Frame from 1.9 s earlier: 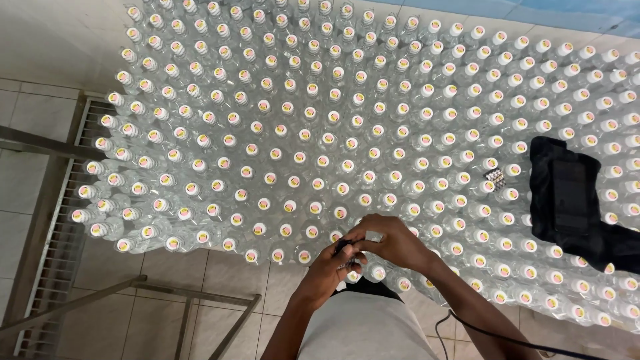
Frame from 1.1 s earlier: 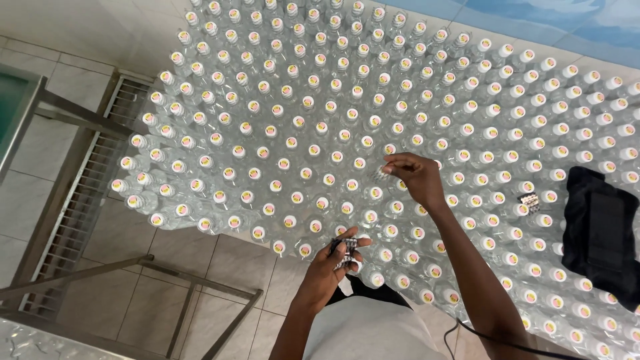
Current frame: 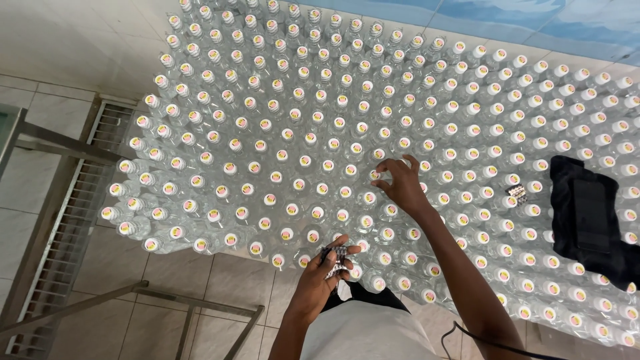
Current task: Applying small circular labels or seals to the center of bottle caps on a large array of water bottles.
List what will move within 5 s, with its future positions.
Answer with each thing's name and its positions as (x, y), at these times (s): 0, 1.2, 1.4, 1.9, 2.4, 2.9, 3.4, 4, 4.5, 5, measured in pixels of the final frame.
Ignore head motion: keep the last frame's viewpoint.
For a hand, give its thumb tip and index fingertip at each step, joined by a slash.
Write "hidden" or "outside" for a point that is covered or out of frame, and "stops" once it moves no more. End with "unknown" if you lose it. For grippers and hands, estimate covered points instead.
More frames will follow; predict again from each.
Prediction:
bunch of printed plastic cap seals: (337, 260) (374, 266) (374, 260) (361, 260) (358, 262) (372, 273) (379, 262) (386, 257) (393, 254) (386, 267)
clear plastic cap seal: hidden hidden (380, 244) (395, 186) (394, 188) hidden hidden hidden hidden hidden
clear plastic cap seal: hidden hidden hidden hidden hidden hidden (396, 238) (420, 189) hidden hidden
left hand: (333, 253)/(345, 237) (380, 260)/(392, 256) (378, 251)/(392, 247) (363, 250)/(371, 240) (358, 251)/(369, 241) (377, 267)/(388, 268) (381, 254)/(390, 246) (385, 249)/(392, 240) (394, 246)/(400, 236) (389, 258)/(400, 257)
right hand: (372, 184)/(379, 173) (385, 258)/(379, 242) (389, 241)/(382, 229) (397, 184)/(395, 180) (394, 197)/(398, 181) (379, 270)/(374, 259) (406, 232)/(402, 228) (419, 197)/(420, 191) (422, 213)/(422, 199) (394, 253)/(391, 247)

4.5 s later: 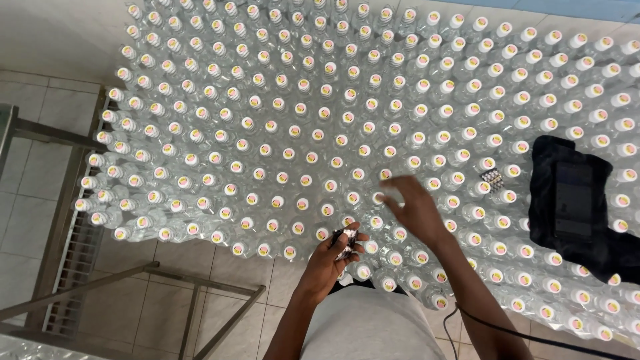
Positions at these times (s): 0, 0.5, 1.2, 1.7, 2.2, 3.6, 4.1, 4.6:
bunch of printed plastic cap seals: (346, 243) (337, 256) (303, 257) (301, 257) (297, 257) (323, 251) (361, 252) (378, 262)
left hand: (344, 235)/(357, 224) (337, 248)/(353, 246) (296, 249)/(312, 236) (295, 248)/(312, 234) (290, 248)/(307, 235) (320, 244)/(336, 232) (360, 245)/(376, 235) (381, 254)/(392, 245)
right hand: (380, 201)/(380, 186) (344, 242)/(342, 236) (332, 186)/(330, 180) (336, 190)/(328, 173) (335, 193)/(327, 183) outside/(338, 318) (398, 310)/(394, 272) (388, 261)/(384, 244)

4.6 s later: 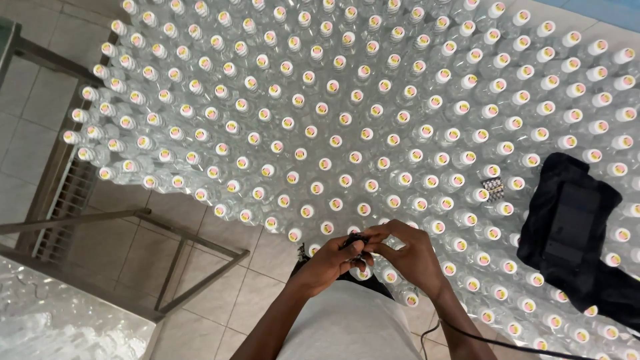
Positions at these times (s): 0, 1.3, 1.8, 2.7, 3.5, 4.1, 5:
bunch of printed plastic cap seals: (356, 248) (281, 238) (317, 253) (327, 244) (330, 242) (329, 244) (300, 251)
left hand: (360, 241)/(375, 234) (278, 232)/(298, 220) (321, 245)/(341, 241) (325, 235)/(341, 223) (327, 235)/(344, 225) (326, 236)/(342, 224) (301, 240)/(319, 231)
right hand: (366, 249)/(365, 231) (347, 190)/(346, 170) (319, 253)/(323, 237) (378, 177)/(373, 167) (369, 193)/(368, 176) (368, 194)/(367, 172) (310, 238)/(302, 224)

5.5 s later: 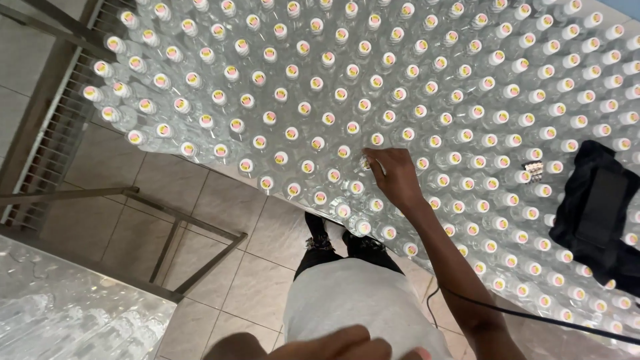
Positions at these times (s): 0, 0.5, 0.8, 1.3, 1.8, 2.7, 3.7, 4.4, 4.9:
bunch of printed plastic cap seals: hidden hidden hidden (349, 239) (398, 239) (481, 252) (489, 252) stops
left hand: (422, 342)/outside outside (420, 352)/(437, 328) (349, 230)/(356, 210) (407, 235)/(406, 217) (496, 249)/(479, 230) (503, 248)/(484, 230) stops
right hand: (369, 160)/(363, 153) (367, 172)/(365, 151) (364, 176)/(360, 161) (378, 215)/(381, 193) (575, 228)/(607, 230) (579, 229)/(632, 223) (622, 229)/(605, 222) (635, 230)/(612, 219) (635, 228)/(605, 221)

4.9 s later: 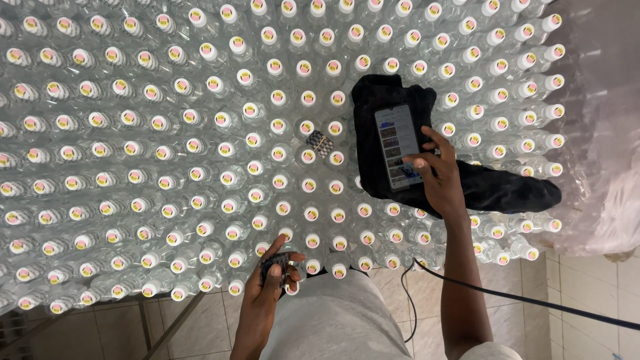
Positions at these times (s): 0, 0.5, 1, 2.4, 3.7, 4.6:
right hand: (418, 161)/(404, 159) (419, 161)/(405, 159) (421, 161)/(406, 158) (418, 160)/(405, 153) (412, 153)/(406, 136) (413, 154)/(409, 135)

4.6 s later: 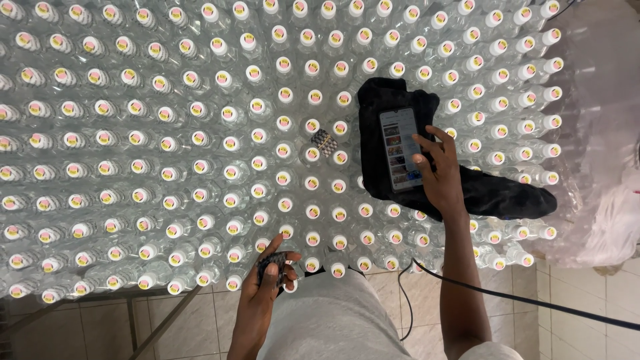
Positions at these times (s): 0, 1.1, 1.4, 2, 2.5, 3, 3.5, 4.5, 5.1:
bunch of printed plastic cap seals: (273, 268) (241, 314) (190, 341) outside (114, 357) (123, 348) (173, 320) (263, 282) (271, 280)
clear plastic cap seal: hidden hidden hidden (128, 252) (137, 258) (125, 265) hidden hidden hidden
left hand: (272, 264)/(278, 236) (243, 315)/(270, 296) (182, 343)/(220, 311) (99, 359)/(125, 321) (95, 357)/(125, 318) (104, 346)/(135, 309) (164, 319)/(193, 288) (260, 275)/(275, 251) (267, 272)/(280, 249)
right hand: (416, 155)/(412, 137) (252, 310)/(244, 295) (202, 330)/(196, 318) (135, 248)/(124, 243) (148, 262)/(143, 254) (140, 276)/(124, 260) (374, 196)/(399, 180) (429, 172)/(421, 165) (426, 160)/(421, 138)

